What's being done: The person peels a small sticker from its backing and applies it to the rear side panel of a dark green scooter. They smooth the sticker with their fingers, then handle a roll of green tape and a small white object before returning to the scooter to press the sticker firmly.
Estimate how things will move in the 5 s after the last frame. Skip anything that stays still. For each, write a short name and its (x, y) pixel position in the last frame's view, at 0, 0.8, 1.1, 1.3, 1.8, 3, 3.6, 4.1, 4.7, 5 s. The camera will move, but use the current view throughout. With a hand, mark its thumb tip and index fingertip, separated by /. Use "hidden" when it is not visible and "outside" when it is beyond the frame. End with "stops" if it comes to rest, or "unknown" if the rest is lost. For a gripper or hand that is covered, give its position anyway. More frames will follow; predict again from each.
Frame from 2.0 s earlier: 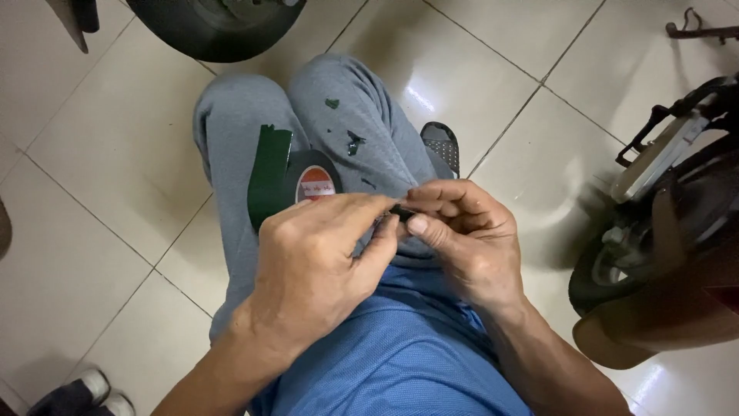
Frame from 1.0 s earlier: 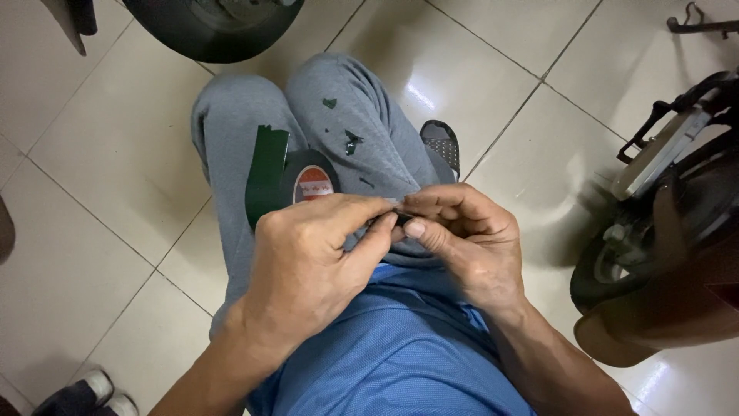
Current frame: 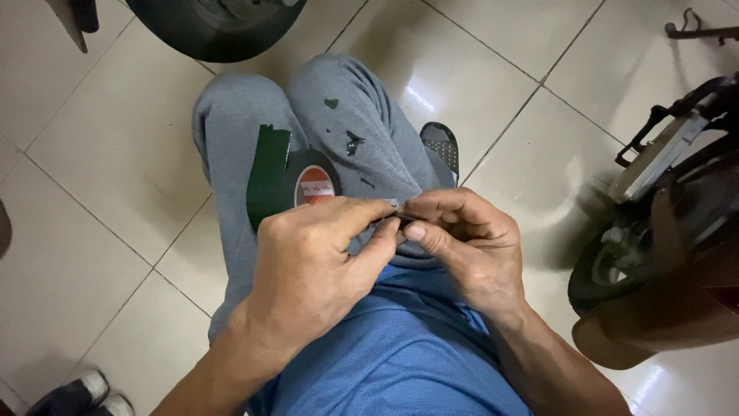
left hand: (394, 219)/(391, 201) (388, 219)/(390, 208) (388, 222)/(390, 214) (380, 218)/(381, 208) (381, 212)/(385, 201) (383, 218)/(392, 206) (392, 229)/(402, 208) (399, 218)/(414, 196) (398, 222)/(402, 211) (393, 220)/(400, 211)
right hand: (410, 234)/(413, 206) (404, 228)/(411, 206) (405, 224)/(408, 206) (403, 234)/(406, 198) (405, 228)/(409, 207) (412, 219)/(405, 202) (413, 218)/(403, 196) (416, 219)/(414, 204) stops

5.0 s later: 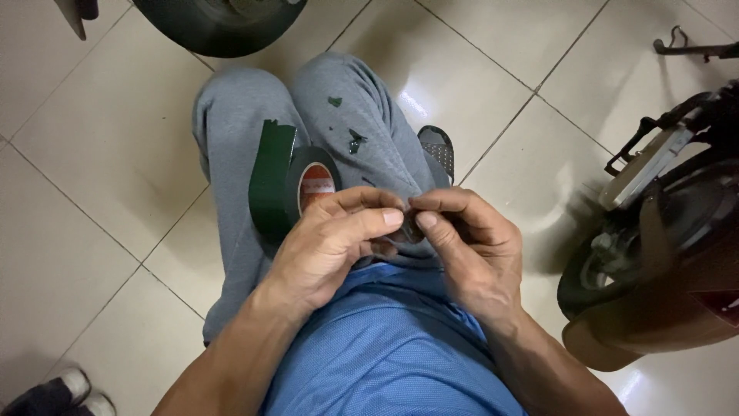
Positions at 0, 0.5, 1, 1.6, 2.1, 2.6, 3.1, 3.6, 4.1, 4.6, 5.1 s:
small chrome emblem sticker: (410, 223) (396, 221) (399, 225) (400, 229) (397, 238) (378, 234) (354, 203) (374, 198) (380, 188) (379, 184) (388, 176)
small green sticker backing: hidden hidden hidden hidden (408, 230) (426, 214) (414, 206) hidden hidden hidden hidden
left hand: (398, 217)/(405, 209) (388, 207)/(389, 200) (395, 210)/(394, 208) (397, 216)/(396, 212) (395, 228)/(399, 219) (366, 225)/(383, 210) (338, 200)/(354, 180) (356, 192)/(363, 176) (360, 189)/(364, 168) (364, 200)/(361, 171) (370, 191)/(367, 164)
right hand: (425, 219)/(417, 202) (405, 235)/(401, 226) (408, 234)/(405, 232) (409, 238)/(407, 238) (416, 233)/(412, 236) (432, 217)/(431, 220) (408, 227)/(417, 207) (384, 233)/(397, 222) (394, 218)/(406, 212) (394, 205)/(407, 198) (408, 193)/(414, 182)

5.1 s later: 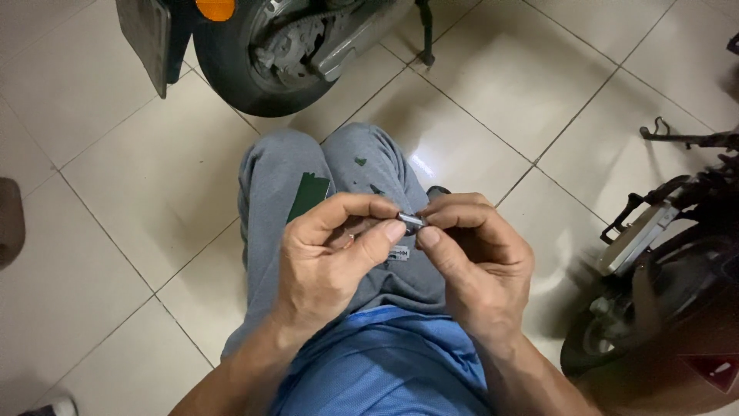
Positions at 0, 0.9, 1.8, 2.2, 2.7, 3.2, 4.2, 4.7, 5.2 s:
small chrome emblem sticker: (411, 221) (407, 200) (366, 135) (342, 113) (334, 117) (334, 132) (329, 92) (335, 102) (334, 103)
left hand: (396, 231)/(396, 211) (397, 206)/(398, 186) (350, 147)/(356, 136) (324, 120)/(330, 116) (313, 123)/(325, 121) (323, 144)/(323, 128) (310, 101)/(324, 89) (320, 108)/(329, 108) (320, 107)/(328, 105)
right hand: (425, 235)/(430, 227) (421, 208)/(424, 201) (379, 149)/(377, 146) (355, 139)/(358, 123) (342, 144)/(351, 118) (346, 147)/(350, 128) (345, 107)/(349, 95) (344, 117)/(351, 99) (344, 116)/(351, 103)

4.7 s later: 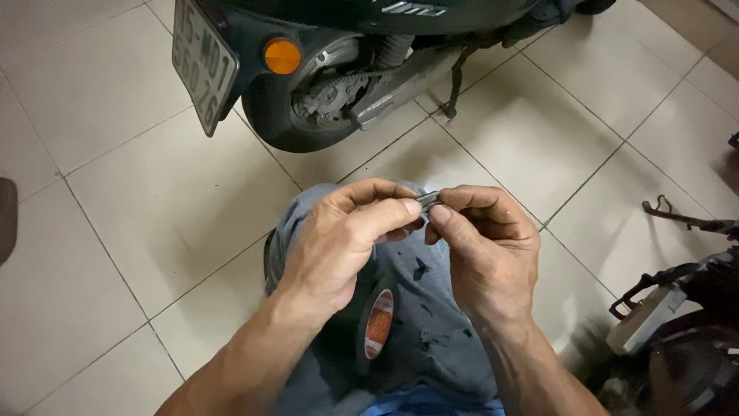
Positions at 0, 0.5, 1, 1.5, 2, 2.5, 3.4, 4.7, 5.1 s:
small chrome emblem sticker: (428, 200) (428, 201) (434, 214) (434, 227) (445, 226) (440, 151) (375, 35) (370, 12) outside
left hand: (414, 205)/(419, 202) (414, 204)/(420, 200) (418, 215)/(423, 206) (426, 237)/(423, 216) (437, 234)/(431, 223) (430, 158)/(432, 145) (367, 38)/(365, 36) (370, 8)/outside outside
right hand: (437, 216)/(445, 200) (437, 215)/(445, 204) (445, 230)/(456, 218) (445, 252)/(443, 244) (438, 249)/(461, 242) (445, 169)/(456, 153) (379, 51)/(381, 49) (370, 33)/(378, 36) (360, 76)/(363, 78)

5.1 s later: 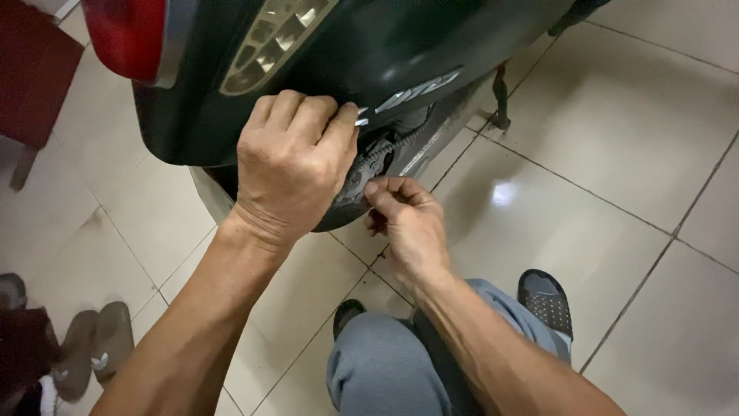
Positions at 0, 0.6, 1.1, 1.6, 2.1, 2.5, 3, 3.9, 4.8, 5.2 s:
small chrome emblem sticker: (361, 117) (374, 110) (376, 110) (374, 105) (375, 107) (374, 105) (374, 106) (375, 105) (369, 105) (367, 108)
left hand: (349, 110)/(351, 104) (350, 99)/(363, 103) (363, 103)/(366, 101) (364, 106)/(364, 102) (366, 102)/(363, 109) (367, 108)/(364, 106) (365, 101)/(361, 110) (361, 106)/(365, 104) (353, 109)/(355, 111) (353, 113)/(354, 114)
right hand: (367, 188)/(371, 189) (376, 185)/(379, 188) (372, 136)/(369, 129) (370, 140)/(367, 126) (373, 127)/(371, 126) (371, 121)/(370, 123) (370, 117)/(371, 125) (373, 113)/(374, 131) (369, 122)/(373, 134) (366, 120)/(370, 138)

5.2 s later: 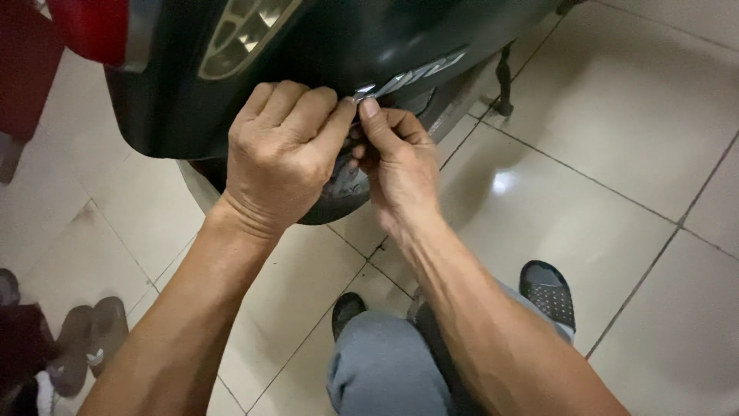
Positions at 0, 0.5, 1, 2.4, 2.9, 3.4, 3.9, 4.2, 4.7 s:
small chrome emblem sticker: (364, 91) (363, 95) (364, 93) (368, 90) (370, 92) (379, 91) stops
left hand: (348, 97)/(349, 98) (332, 80)/(324, 96) (344, 79)/(321, 97) (343, 82)/(353, 92) (346, 84)/(358, 92) (349, 77)/(367, 89) (352, 73)/(371, 92) (351, 75)/(370, 91) (355, 81)/(366, 86)
right hand: (363, 106)/(368, 125) (366, 110)/(377, 130) (370, 105)/(374, 124) (364, 106)/(369, 107) (367, 108)/(369, 114) (366, 111)/(382, 134) (370, 118)/(376, 123) (372, 97)/(384, 116) (374, 97)/(375, 108)

